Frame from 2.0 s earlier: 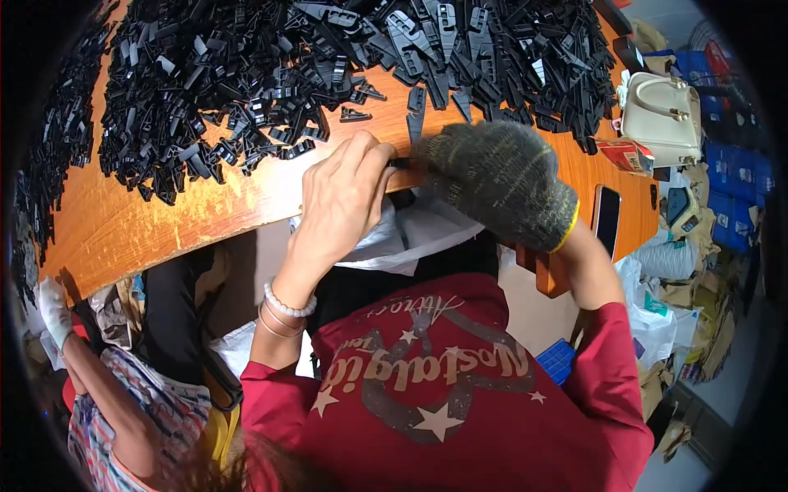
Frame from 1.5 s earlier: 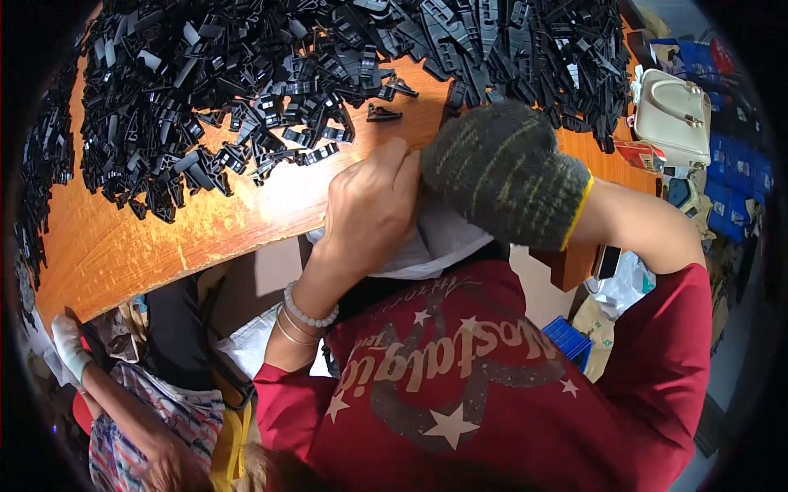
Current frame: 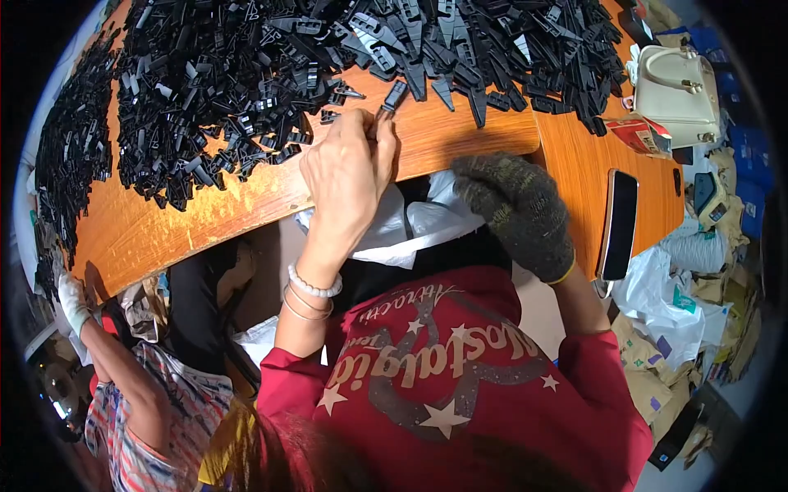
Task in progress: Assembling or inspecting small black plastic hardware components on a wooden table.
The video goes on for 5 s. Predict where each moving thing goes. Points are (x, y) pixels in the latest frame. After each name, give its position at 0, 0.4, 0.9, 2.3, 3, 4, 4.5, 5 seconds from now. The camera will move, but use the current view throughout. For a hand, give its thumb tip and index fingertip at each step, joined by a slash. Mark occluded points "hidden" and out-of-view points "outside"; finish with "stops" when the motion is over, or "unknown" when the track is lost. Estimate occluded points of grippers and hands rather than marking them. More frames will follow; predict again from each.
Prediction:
long black slotted plastic piece: (394, 97) (420, 119) (452, 148) hidden (369, 172) hidden hidden (379, 166)
small black plastic clip: (329, 117) (341, 134) (355, 154) hidden hidden hidden hidden (349, 170)
left hand: (391, 128)/(369, 129) (352, 124)/(347, 123) (360, 179)/(363, 156) (366, 189)/(360, 165) (373, 178)/(367, 166) (382, 179)/(374, 166) (375, 189)/(373, 167) (369, 178)/(363, 159)
right hand: (464, 199)/(459, 161) (455, 183)/(433, 143) (460, 177)/(446, 154) (414, 182)/(386, 158) (394, 185)/(407, 159) (414, 179)/(411, 163) (414, 187)/(417, 171) (405, 191)/(413, 167)

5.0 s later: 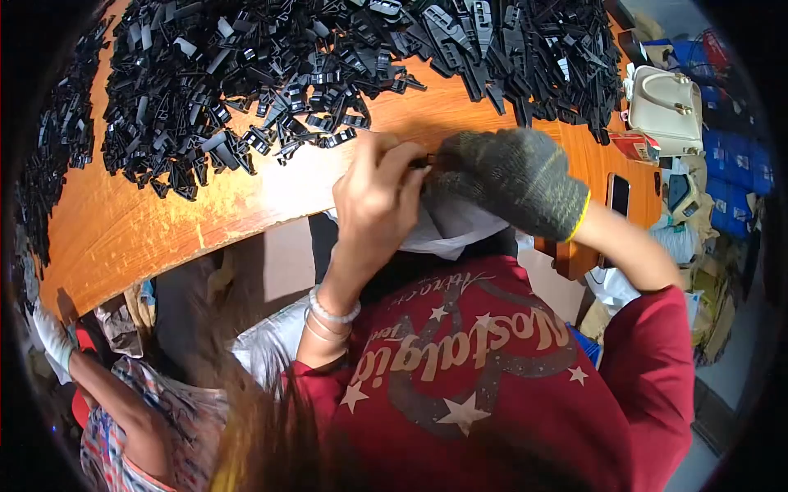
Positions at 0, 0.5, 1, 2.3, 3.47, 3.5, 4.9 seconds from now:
long black slotted plastic piece: (441, 160) (477, 209) (479, 218) hidden hidden hidden hidden
small black plastic clip: (420, 161) (453, 199) (453, 216) hidden hidden hidden hidden
long black slotted plastic piece: hidden hidden hidden hidden (456, 85) (456, 85) (458, 102)
left hand: (422, 171)/(420, 152) (438, 179)/(436, 213) (460, 222)/(443, 229) (422, 101)/(418, 91) (442, 105)/(414, 106) (442, 105)/(411, 109) (421, 144)/(417, 128)
right hand: (455, 186)/(460, 163) (461, 229)/(454, 197) (469, 241)/(462, 196) (482, 217)/(472, 194) (462, 184)/(451, 158) (461, 183)/(449, 156) (506, 137)/(487, 114)

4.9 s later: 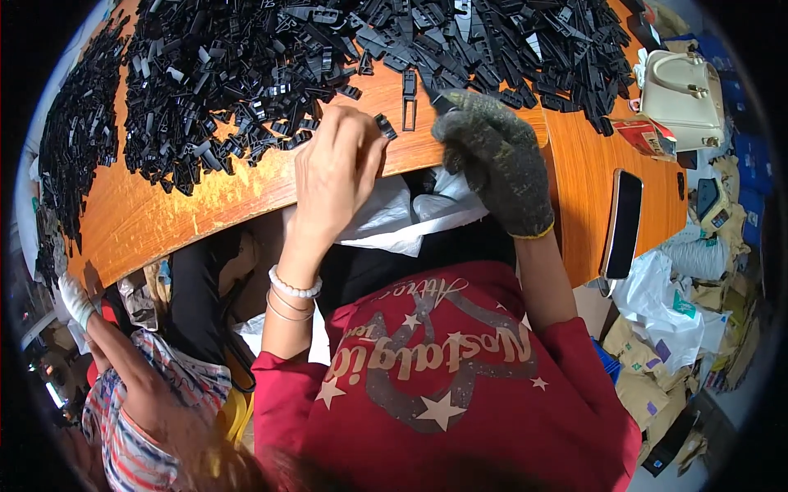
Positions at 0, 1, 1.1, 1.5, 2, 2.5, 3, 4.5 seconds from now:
long black slotted plastic piece: (437, 98) (411, 151) (410, 152) (409, 158) (407, 166) (432, 185) (438, 194) hidden
small black plastic clip: (385, 125) (394, 153) (392, 154) (385, 159) (376, 165) (398, 189) (415, 192) hidden
long black slotted plastic piece: (409, 97) (409, 97) (409, 97) (409, 97) (409, 97) (409, 97) (409, 97) (468, 147)
small black plastic clip: (350, 91) (350, 91) (350, 91) (350, 91) (350, 91) (350, 91) (350, 91) (401, 120)
left hand: (381, 140)/(373, 126) (394, 159)/(389, 147) (391, 162)/(386, 152) (394, 169)/(394, 151) (380, 174)/(377, 162) (378, 185)/(397, 197) (409, 191)/(407, 214) (394, 126)/(388, 116)
right hand: (455, 125)/(441, 104) (431, 171)/(414, 137) (426, 175)/(405, 145) (429, 172)/(410, 151) (436, 187)/(431, 149) (456, 201)/(441, 163) (458, 210)/(441, 178) (456, 168)/(464, 136)

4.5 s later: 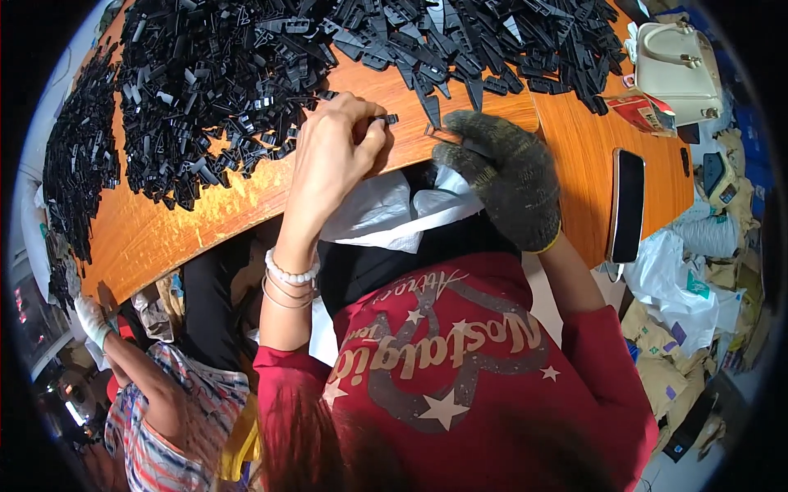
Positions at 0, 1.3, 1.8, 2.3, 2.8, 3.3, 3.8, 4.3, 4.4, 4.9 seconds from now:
small black plastic clip: (326, 95) (326, 95) (326, 95) (326, 95) (326, 95) (385, 131) (387, 149) (386, 162) (386, 165) (385, 181)
long black slotted plastic piece: (428, 105) (428, 105) (428, 105) (425, 109) (425, 145) (437, 142) (411, 146) (412, 158) (412, 160) (414, 174)
left hand: (380, 126)/(374, 116) (397, 160)/(394, 144) (402, 183)/(414, 190) (447, 119)/(405, 112) (403, 155)/(387, 139) (381, 136)/(376, 131) (390, 156)/(389, 145) (400, 169)/(396, 150) (400, 164)/(395, 147) (381, 181)/(393, 166)
right hand: (445, 162)/(450, 129) (441, 164)/(417, 144) (436, 206)/(414, 170) (460, 195)/(456, 159) (426, 165)/(427, 129) (438, 158)/(435, 128) (435, 162)/(427, 139) (439, 184)/(416, 164) (431, 173)/(415, 155) (434, 188)/(420, 154)

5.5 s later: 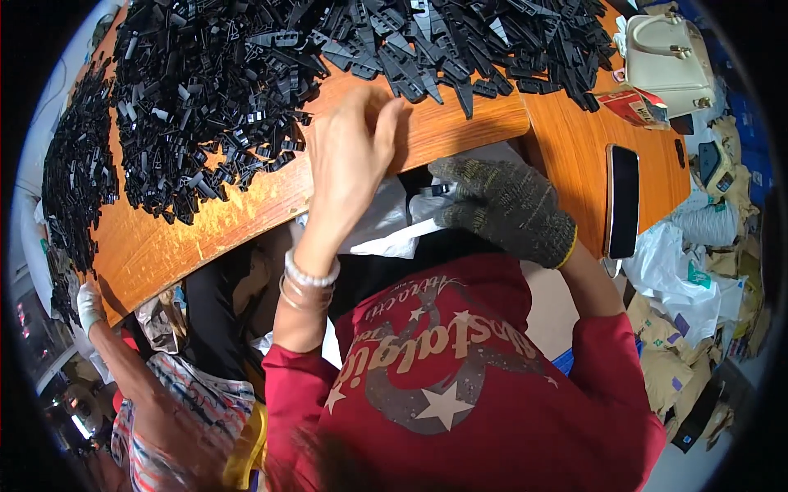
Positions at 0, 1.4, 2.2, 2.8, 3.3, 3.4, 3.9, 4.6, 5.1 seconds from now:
small black plastic clip: hidden (361, 146) (371, 165) (364, 163) (406, 180) hidden hidden hidden hidden
long black slotted plastic piece: hidden (423, 142) (389, 163) (387, 159) (433, 182) (438, 183) hidden hidden hidden
small black plastic clip: hidden (364, 124) (364, 124) (364, 124) (364, 124) (364, 124) (372, 133) (383, 144) (385, 149)
long black slotted plastic piece: hidden (385, 76) (385, 76) (385, 76) (385, 76) (385, 76) (375, 83) (429, 136) (407, 144)
left hand: (413, 105)/(382, 109) (359, 161)/(347, 155) (370, 176)/(364, 157) (368, 173)/(364, 161) (405, 183)/(400, 198) (404, 166)/(387, 171) (356, 94)/(342, 105) (379, 148)/(379, 137) (390, 157)/(386, 145)
right hand: (453, 211)/(442, 175) (422, 165)/(411, 143) (409, 182)/(399, 153) (416, 180)/(397, 150) (436, 204)/(419, 171) (446, 208)/(428, 177) (439, 186)/(418, 161) (430, 155)/(430, 120) (425, 157)/(417, 132)

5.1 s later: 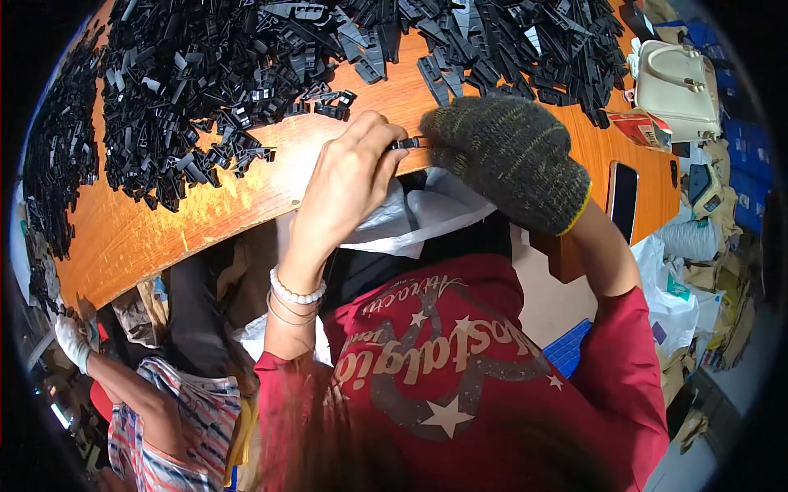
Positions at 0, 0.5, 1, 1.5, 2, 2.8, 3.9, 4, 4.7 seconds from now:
small black plastic clip: (401, 144) (406, 155) (410, 167) hidden hidden hidden hidden hidden hidden
long black slotted plastic piece: (425, 141) (428, 150) (431, 160) (459, 195) hidden hidden hidden hidden hidden
long black slotted plastic piece: (432, 80) (432, 80) (432, 80) (432, 80) (387, 100) (405, 159) (431, 136) (431, 136) (399, 145)
small black plastic clip: hidden hidden hidden hidden hidden hidden (363, 142) (362, 142) (379, 146)
left hand: (404, 152)/(401, 139) (407, 159)/(405, 140) (391, 161)/(403, 158) (448, 124)/(411, 125) (380, 131)/(364, 137) (383, 189)/(371, 181) (353, 142)/(346, 135) (354, 144)/(349, 133) (380, 153)/(375, 144)
right hand: (440, 156)/(433, 129) (435, 162)/(423, 139) (458, 181)/(443, 139) (462, 217)/(456, 187) (458, 220)/(451, 173) (461, 205)/(458, 175) (436, 162)/(435, 126) (436, 160)/(435, 125) (420, 159)/(415, 136)

